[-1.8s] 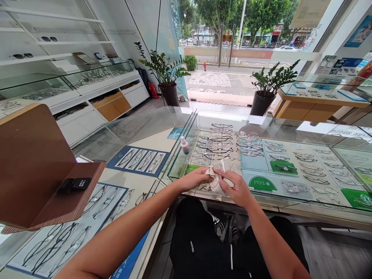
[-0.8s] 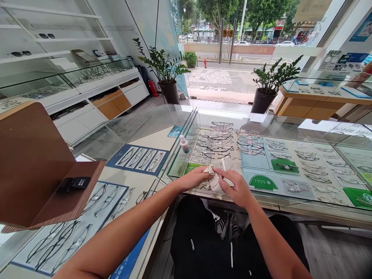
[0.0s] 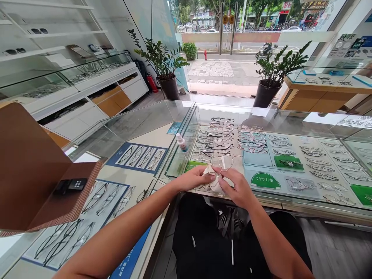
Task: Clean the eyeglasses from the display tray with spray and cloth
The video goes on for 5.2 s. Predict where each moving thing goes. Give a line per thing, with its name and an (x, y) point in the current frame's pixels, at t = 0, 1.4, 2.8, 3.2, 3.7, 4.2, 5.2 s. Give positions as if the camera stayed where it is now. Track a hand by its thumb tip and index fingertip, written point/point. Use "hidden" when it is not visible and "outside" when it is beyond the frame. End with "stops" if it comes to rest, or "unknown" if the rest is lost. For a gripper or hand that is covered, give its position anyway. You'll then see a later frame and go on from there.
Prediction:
beige cleaning cloth: (213, 179) (215, 175) (218, 183) (223, 184) (222, 187) (221, 189) (220, 191)
clear pinkish eyeglasses: (221, 170) (223, 183) (233, 203) (229, 202) (227, 204) (222, 206) (218, 207)
left hand: (218, 181)/(217, 180) (208, 166)/(214, 170) (209, 166)/(228, 175) (217, 180)/(214, 177) (221, 187)/(225, 184) (222, 192)/(222, 186) (222, 191)/(222, 190)
right hand: (219, 181)/(212, 169) (233, 183)/(225, 184) (234, 197)/(225, 201) (227, 202)/(221, 204) (222, 203)/(216, 207) (217, 205)/(213, 209) (218, 203)/(211, 208)

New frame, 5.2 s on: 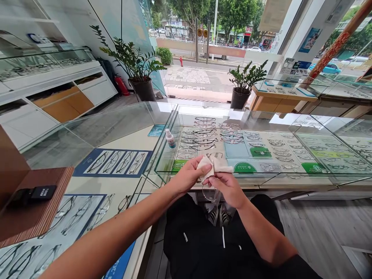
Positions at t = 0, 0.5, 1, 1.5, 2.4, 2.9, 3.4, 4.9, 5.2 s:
beige cleaning cloth: (210, 167) (196, 164) (201, 178) (208, 176) (195, 168) (199, 171) (203, 174) hidden hidden
clear pinkish eyeglasses: (210, 181) (217, 177) (222, 170) (219, 168) (218, 155) (216, 158) (219, 158) (215, 158) (215, 157)
left hand: (213, 164)/(212, 168) (203, 152)/(204, 157) (214, 175)/(213, 172) (221, 181)/(216, 163) (212, 163)/(209, 157) (214, 168)/(213, 161) (216, 173)/(217, 166) (214, 171)/(214, 165) (212, 168)/(213, 164)
right hand: (210, 177)/(204, 186) (220, 173)/(212, 181) (231, 162)/(223, 163) (224, 165)/(217, 163) (227, 166)/(230, 152) (223, 171)/(226, 151) (227, 165)/(233, 148) (220, 164)/(217, 153) (218, 162)/(219, 152)

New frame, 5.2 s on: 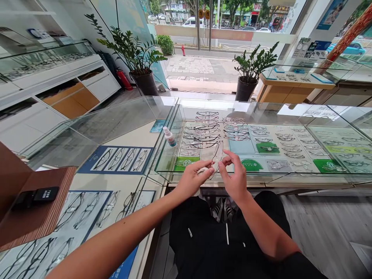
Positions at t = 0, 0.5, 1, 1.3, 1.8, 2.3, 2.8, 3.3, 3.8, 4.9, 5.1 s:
beige cleaning cloth: hidden (193, 187) (195, 186) (194, 185) (199, 173) (186, 169) (185, 168) (185, 169) (186, 168) (179, 180) (181, 173)
clear pinkish eyeglasses: (217, 157) (212, 170) (212, 179) (213, 179) (209, 176) (210, 134) (215, 132) (227, 146) (235, 148) stops
thin metal eyeglasses with dark temple tips: hidden hidden hidden hidden hidden hidden hidden hidden (238, 135) (187, 164) (192, 160)
left hand: (213, 169)/(215, 164) (211, 166)/(210, 178) (213, 179)/(211, 186) (213, 182)/(211, 183) (211, 178)/(211, 174) (193, 150)/(195, 156) (194, 151)/(196, 157) (195, 151)/(196, 157) (195, 152)/(196, 157) (193, 160)/(191, 168) (199, 160)/(196, 163)
right hand: (220, 163)/(222, 152) (216, 172)/(210, 164) (215, 180)/(215, 176) (215, 184)/(217, 176) (216, 175)/(217, 181) (216, 133)/(217, 139) (226, 132)/(230, 136) (237, 144)/(239, 147) (236, 138)/(237, 144) (204, 167)/(190, 159) (204, 159)/(201, 161)

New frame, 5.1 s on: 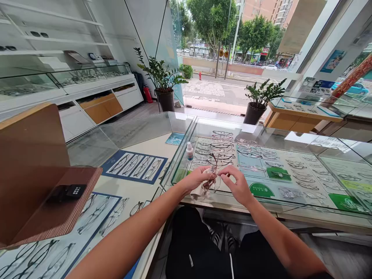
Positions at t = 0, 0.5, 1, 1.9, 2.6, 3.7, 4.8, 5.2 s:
beige cleaning cloth: (199, 188) (208, 183) (209, 180) (208, 187) (207, 182) (202, 179) stops
small spray bottle: (189, 151) (189, 151) (189, 151) (189, 151) (189, 151) (189, 151) (191, 147) (210, 164)
thin metal eyeglasses with dark temple tips: (211, 175) (218, 176) (222, 175) (219, 178) (227, 168) (232, 169) stops
left hand: (219, 176)/(213, 179) (222, 179)/(215, 180) (219, 175)/(213, 177) (222, 179)/(219, 178) (216, 166)/(212, 169) (200, 165)/(194, 147) (202, 162)/(199, 149) (210, 172)/(207, 164)
right hand: (222, 176)/(219, 178) (222, 175)/(221, 178) (226, 175)/(227, 177) (222, 179)/(224, 182) (238, 166)/(239, 167) stops

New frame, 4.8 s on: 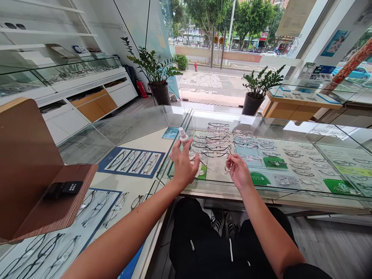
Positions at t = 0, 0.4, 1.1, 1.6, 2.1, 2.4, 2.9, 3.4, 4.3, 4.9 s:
small spray bottle: (184, 139) (204, 155) (198, 161) (198, 159) (197, 159) (200, 162) (202, 165) (203, 166) (203, 169) (201, 161)
thin metal eyeglasses with dark temple tips: (227, 160) (227, 161) (225, 162) (225, 163) (224, 163) (225, 170) (213, 172) (212, 173) (212, 174) (211, 168)
left hand: (197, 154)/(193, 142) (205, 164)/(201, 156) (198, 150)/(200, 170) (205, 151)/(204, 161) (196, 147)/(203, 161) (199, 152)/(205, 167) (205, 158)/(209, 170) (207, 158)/(209, 170) (210, 162)/(211, 172) (207, 157)/(206, 167)
right hand: (232, 158)/(233, 159) (231, 158)/(232, 159) (230, 158)/(231, 159) (230, 159)/(231, 159) (231, 159)/(231, 160) (229, 168)/(229, 168) (213, 171)/(213, 174) (211, 173)/(213, 176) (211, 176)/(214, 180) (210, 167)/(212, 171)

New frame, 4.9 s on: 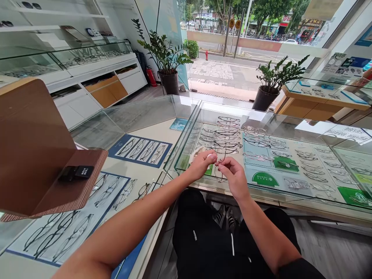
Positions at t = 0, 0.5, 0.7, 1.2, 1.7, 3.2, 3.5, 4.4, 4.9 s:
beige cleaning cloth: (196, 155) (196, 155) (196, 155) (196, 155) (196, 155) (225, 171) (226, 175) (235, 166) (227, 166)
small spray bottle: (210, 158) (213, 162) (215, 163) (177, 135) (161, 131) (166, 135) stops
thin metal eyeglasses with dark temple tips: (220, 165) (226, 165) (226, 165) (242, 165) (249, 165) (230, 180) (233, 180) (229, 174) (218, 171)
left hand: (217, 154)/(214, 163) (223, 163)/(216, 167) (222, 163)/(216, 166) (185, 134)/(181, 133) (168, 132)/(163, 127) (231, 154)/(222, 158) (234, 161)/(222, 160) (234, 167)/(233, 158) (221, 156)/(218, 166)
right hand: (219, 165)/(221, 168) (227, 158)/(228, 161) (228, 158)/(228, 160) (244, 164)/(245, 165) (250, 167)/(250, 168) (229, 180)/(229, 184) (233, 177)/(232, 179) (227, 173)/(224, 167) (220, 173)/(215, 170)

